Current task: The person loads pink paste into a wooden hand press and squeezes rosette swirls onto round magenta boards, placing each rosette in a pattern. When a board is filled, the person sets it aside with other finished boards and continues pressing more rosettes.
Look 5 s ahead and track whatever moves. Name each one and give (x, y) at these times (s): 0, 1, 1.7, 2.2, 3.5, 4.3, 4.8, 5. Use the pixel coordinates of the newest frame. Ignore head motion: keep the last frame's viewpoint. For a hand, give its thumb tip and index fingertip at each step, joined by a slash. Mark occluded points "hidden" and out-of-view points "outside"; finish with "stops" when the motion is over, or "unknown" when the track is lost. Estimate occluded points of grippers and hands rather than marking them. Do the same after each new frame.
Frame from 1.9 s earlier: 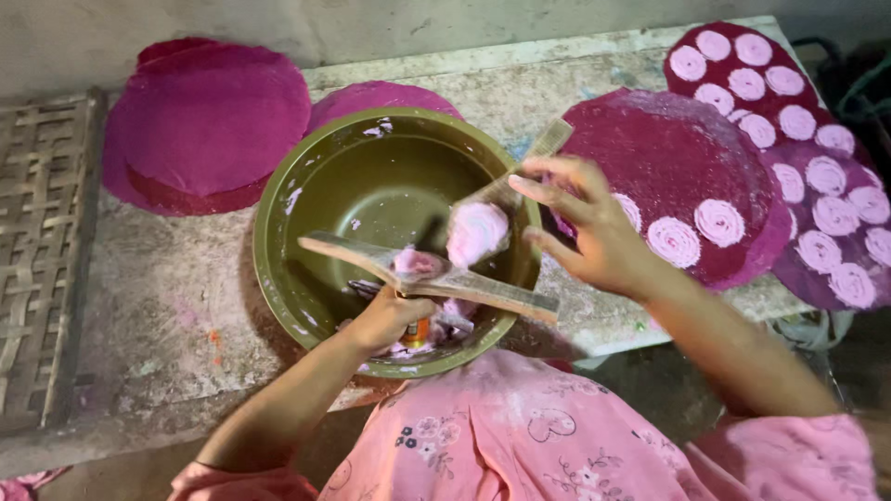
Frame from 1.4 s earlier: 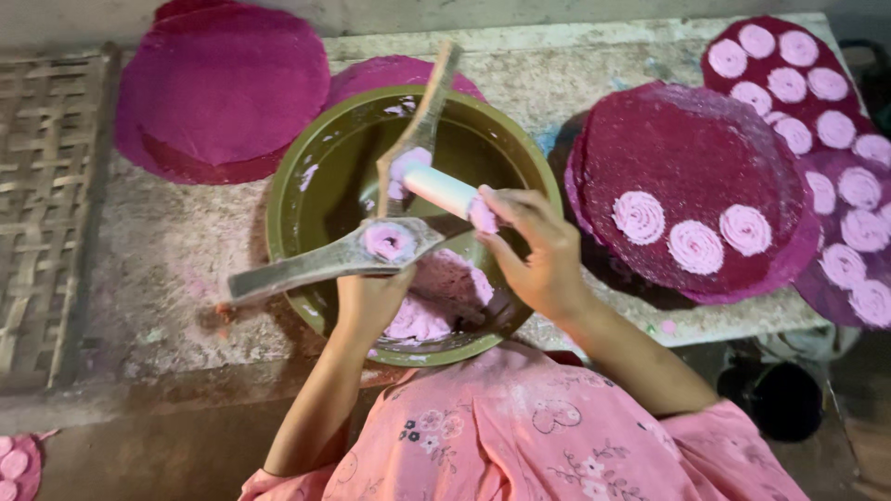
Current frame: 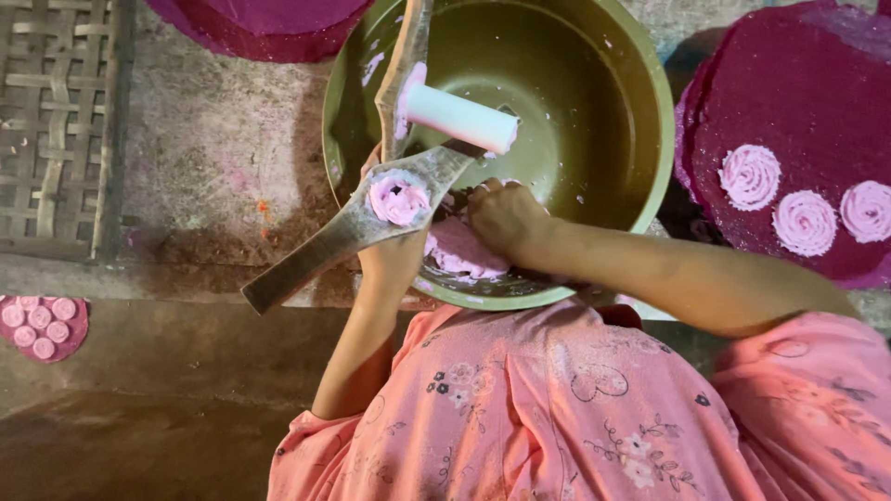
wooden press half with brass barrel: (376, 212) (395, 218) (331, 177) (420, 182) (419, 169) (364, 132) (389, 124) (402, 113)
wooden press half with white plunger: (404, 86) (422, 101) (350, 56) (527, 110) (556, 110) (438, 19) outside outside
thin metal spatula: hidden (526, 189) (527, 232) (534, 194) (542, 192) (553, 143) (544, 152) (516, 157)
left hand: (435, 189)/(396, 144) (454, 200)/(407, 148) (389, 162)/(361, 130) (485, 176)/(489, 161) (491, 172)/(497, 170) (454, 132)/(450, 115) (459, 102)/(439, 37) (435, 96)/(419, 66)
right hand: (487, 217)/(492, 212) (568, 210)/(571, 209) (560, 247)/(540, 225) (558, 198)/(522, 184) (573, 207)/(560, 187) (611, 181)/(621, 157) (538, 176)/(527, 125) (521, 177)/(512, 132)

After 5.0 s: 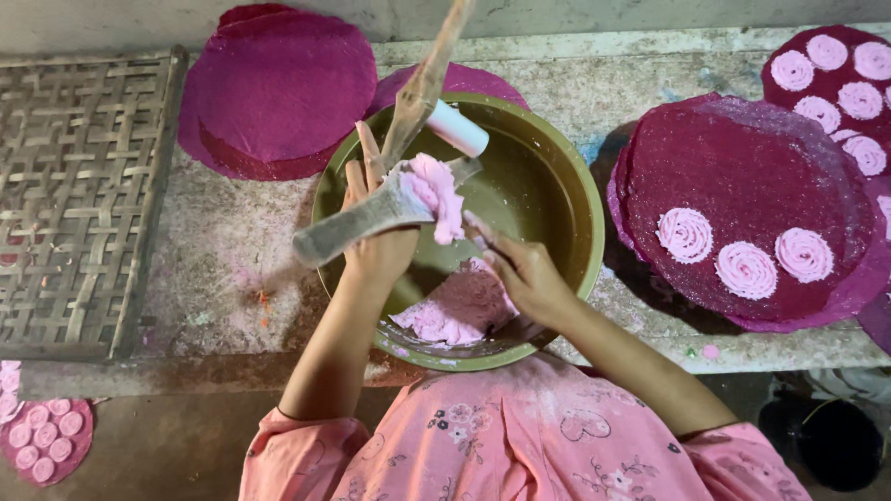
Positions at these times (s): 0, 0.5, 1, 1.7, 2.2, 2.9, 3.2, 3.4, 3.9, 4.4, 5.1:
wooden press half with brass barrel: (383, 209) (415, 225) (614, 299) (814, 216) (763, 208) (740, 190) (753, 176) (735, 191) (727, 178) (776, 168) (740, 145)
wooden press half with white plunger: (418, 100) (473, 143) (822, 324) outside (808, 183) (787, 168) (801, 154) (783, 170) (773, 159) (822, 145) (784, 125)
thin metal spatula: (476, 234) (500, 302) stops
left hand: (410, 193)/(394, 172) (439, 262)/(445, 250) (664, 325)/(659, 291) (877, 261)/outside (688, 115)/(702, 108) (660, 90)/(676, 91) (676, 79)/(694, 81) (651, 93)/(669, 93) (642, 79)/(664, 81) (701, 60)/(724, 66) (678, 25)/(710, 33)
right hand: (489, 252)/(476, 215) (576, 228)/(573, 145) (848, 363)/(845, 329) outside/(847, 281) (875, 222)/(841, 273) (847, 208)/(830, 260) (858, 190)/(840, 235) (840, 209)/(828, 261) (830, 193)/(817, 243) (877, 187)/(869, 233) (811, 165)/(798, 202)

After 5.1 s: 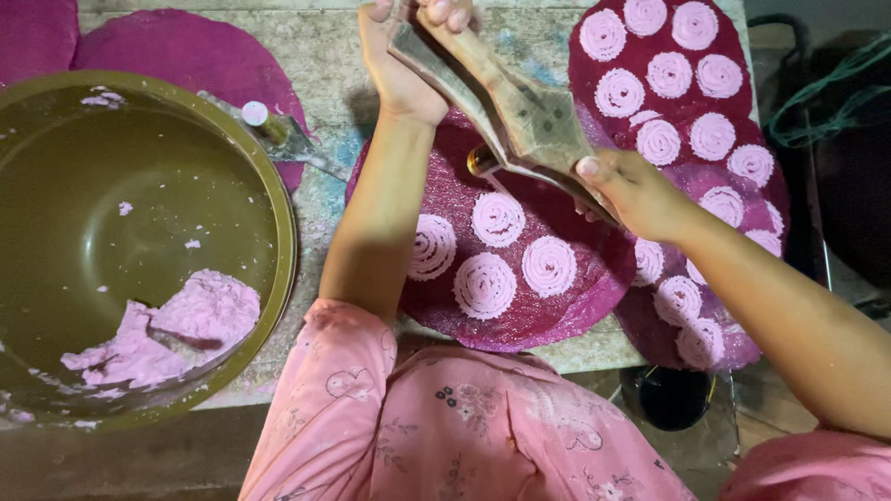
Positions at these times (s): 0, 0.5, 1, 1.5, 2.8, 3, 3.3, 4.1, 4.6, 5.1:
wooden press half with brass barrel: (494, 142) (486, 150) (565, 144) (663, 202) (490, 207) (571, 164) (611, 169) (521, 193) (520, 197) (448, 220)
wooden press half with white plunger: (536, 120) (527, 131) (622, 154) (718, 218) (530, 189) (633, 153) (679, 156) (576, 177) (573, 181) (480, 188)
round magenta mesh board: (490, 209) (490, 209) (490, 209) (490, 209) (509, 189) (509, 184) (488, 188) (504, 186) (478, 194) (478, 194)
left hand: outside/(419, 4) (470, 173)/(460, 154) (459, 215)/(468, 203) (452, 242)/(472, 226) (394, 140)/(380, 106) (447, 190)/(410, 161) (400, 221)/(382, 184) (423, 198)/(388, 158) (389, 176)/(319, 140) (280, 139)/(350, 142)
right hand: (580, 162)/(580, 199) (572, 177)/(567, 198) (646, 235)/(586, 210) (702, 307)/(644, 251) (592, 234)/(564, 267) (681, 227)/(600, 225) (716, 245)/(619, 233) (632, 247)/(571, 259) (634, 243)/(568, 255) (541, 198)/(555, 248)

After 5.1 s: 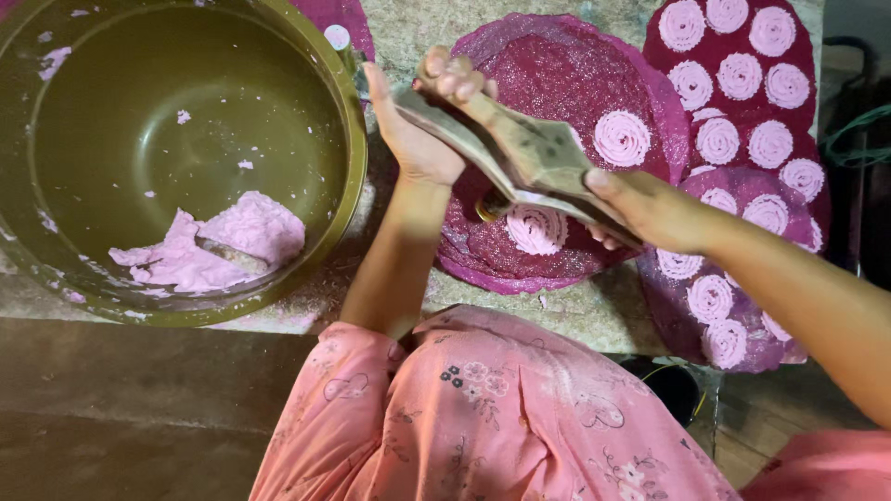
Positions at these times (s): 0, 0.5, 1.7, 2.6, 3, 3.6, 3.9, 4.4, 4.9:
wooden press half with brass barrel: (504, 181) (472, 150) (493, 137) (479, 177) (471, 139) (493, 128) (450, 180) (509, 111) (466, 96)
wooden press half with white plunger: (543, 153) (517, 132) (538, 113) (525, 159) (513, 122) (537, 117) (486, 160) (551, 104) (506, 81)
left hand: (358, 68)/(428, 81) (338, 39)/(399, 66) (370, 27)/(424, 43) (349, 75)/(400, 92) (344, 28)/(394, 47) (384, 24)/(429, 46) (320, 70)/(364, 91) outside/(450, 13) outside
right hand: (598, 175)/(596, 230) (564, 167)/(564, 182) (592, 143)/(591, 165) (585, 183)/(583, 222) (561, 153)/(558, 174) (584, 149)/(589, 170) (535, 180)/(534, 209) (593, 136)/(598, 165) (546, 118)/(552, 144)

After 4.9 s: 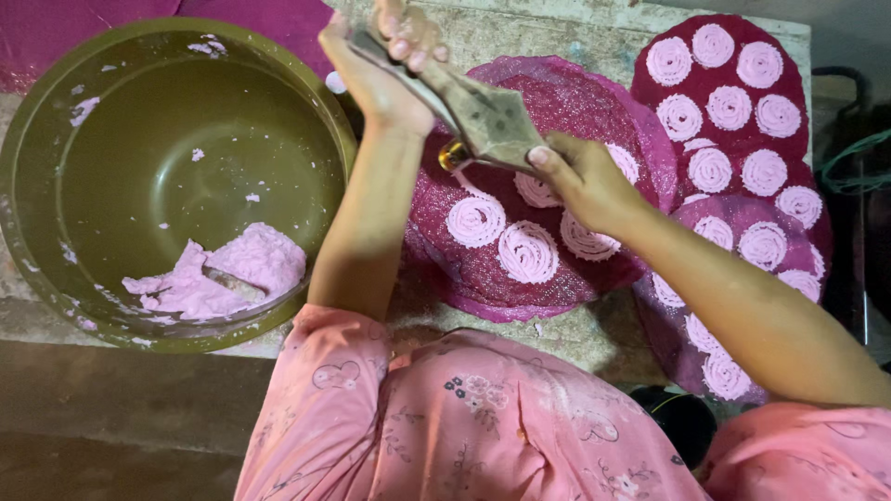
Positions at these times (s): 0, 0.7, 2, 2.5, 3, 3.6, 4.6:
wooden press half with brass barrel: (457, 132) (451, 129) (668, 209) (678, 223) (718, 256) (115, 320) (257, 271)
wooden press half with white plunger: (494, 118) (485, 117) (701, 217) (712, 230) (747, 274) (190, 347) (270, 254)
left hand: (336, 1)/(387, 33) (437, 182)/(421, 156) (427, 258)/(426, 218) (433, 253)/(431, 212) (234, 187)/(236, 186) (241, 352)/(271, 331) (236, 291)/(276, 286)
right hand: (535, 151)/(544, 175) (527, 154)/(524, 177) (691, 298)/(631, 279) (698, 308)/(639, 284) (711, 345)/(656, 313) (251, 401)/(298, 346) (324, 242)/(289, 211)

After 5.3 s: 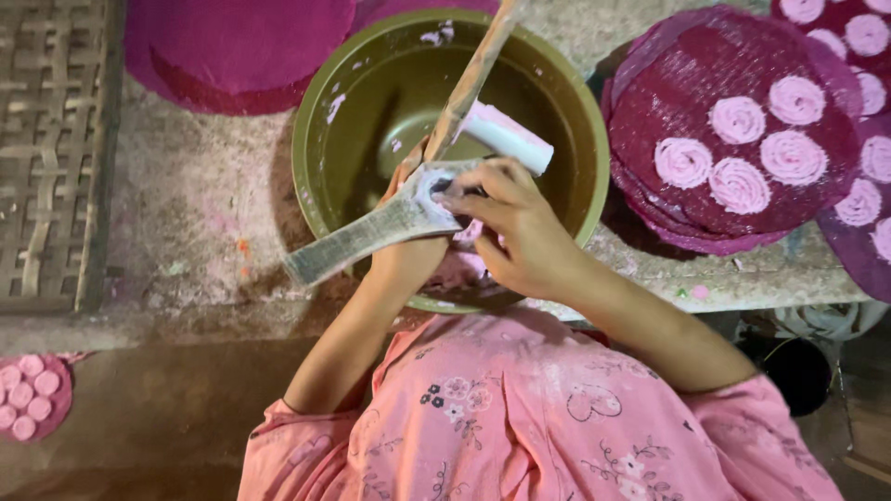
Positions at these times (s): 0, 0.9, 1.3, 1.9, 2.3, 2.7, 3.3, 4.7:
wooden press half with brass barrel: (411, 209) (367, 244) (350, 222) (358, 201) (387, 203) (397, 210) (391, 205) (367, 165)
wooden press half with white plunger: (462, 104) (375, 129) (380, 113) (441, 118) (491, 128) (504, 132) (493, 122) (389, 36)
thin metal spatula: hidden (462, 270) (536, 229) (492, 195) (476, 206) (456, 212) (451, 205) (475, 192)
left hand: (452, 194)/(443, 151) (407, 209)/(366, 170) (422, 211)/(391, 162) (426, 218)/(416, 203) (420, 189)/(426, 187) (448, 210)/(447, 154) (451, 209)/(446, 149) (384, 136)/(369, 104)
right hand: (490, 231)/(445, 194) (495, 294)/(462, 271) (575, 241)/(542, 221) (603, 207)/(568, 197) (545, 225)/(509, 194) (505, 233)/(496, 210) (493, 220)/(481, 202) (480, 210)/(467, 174)

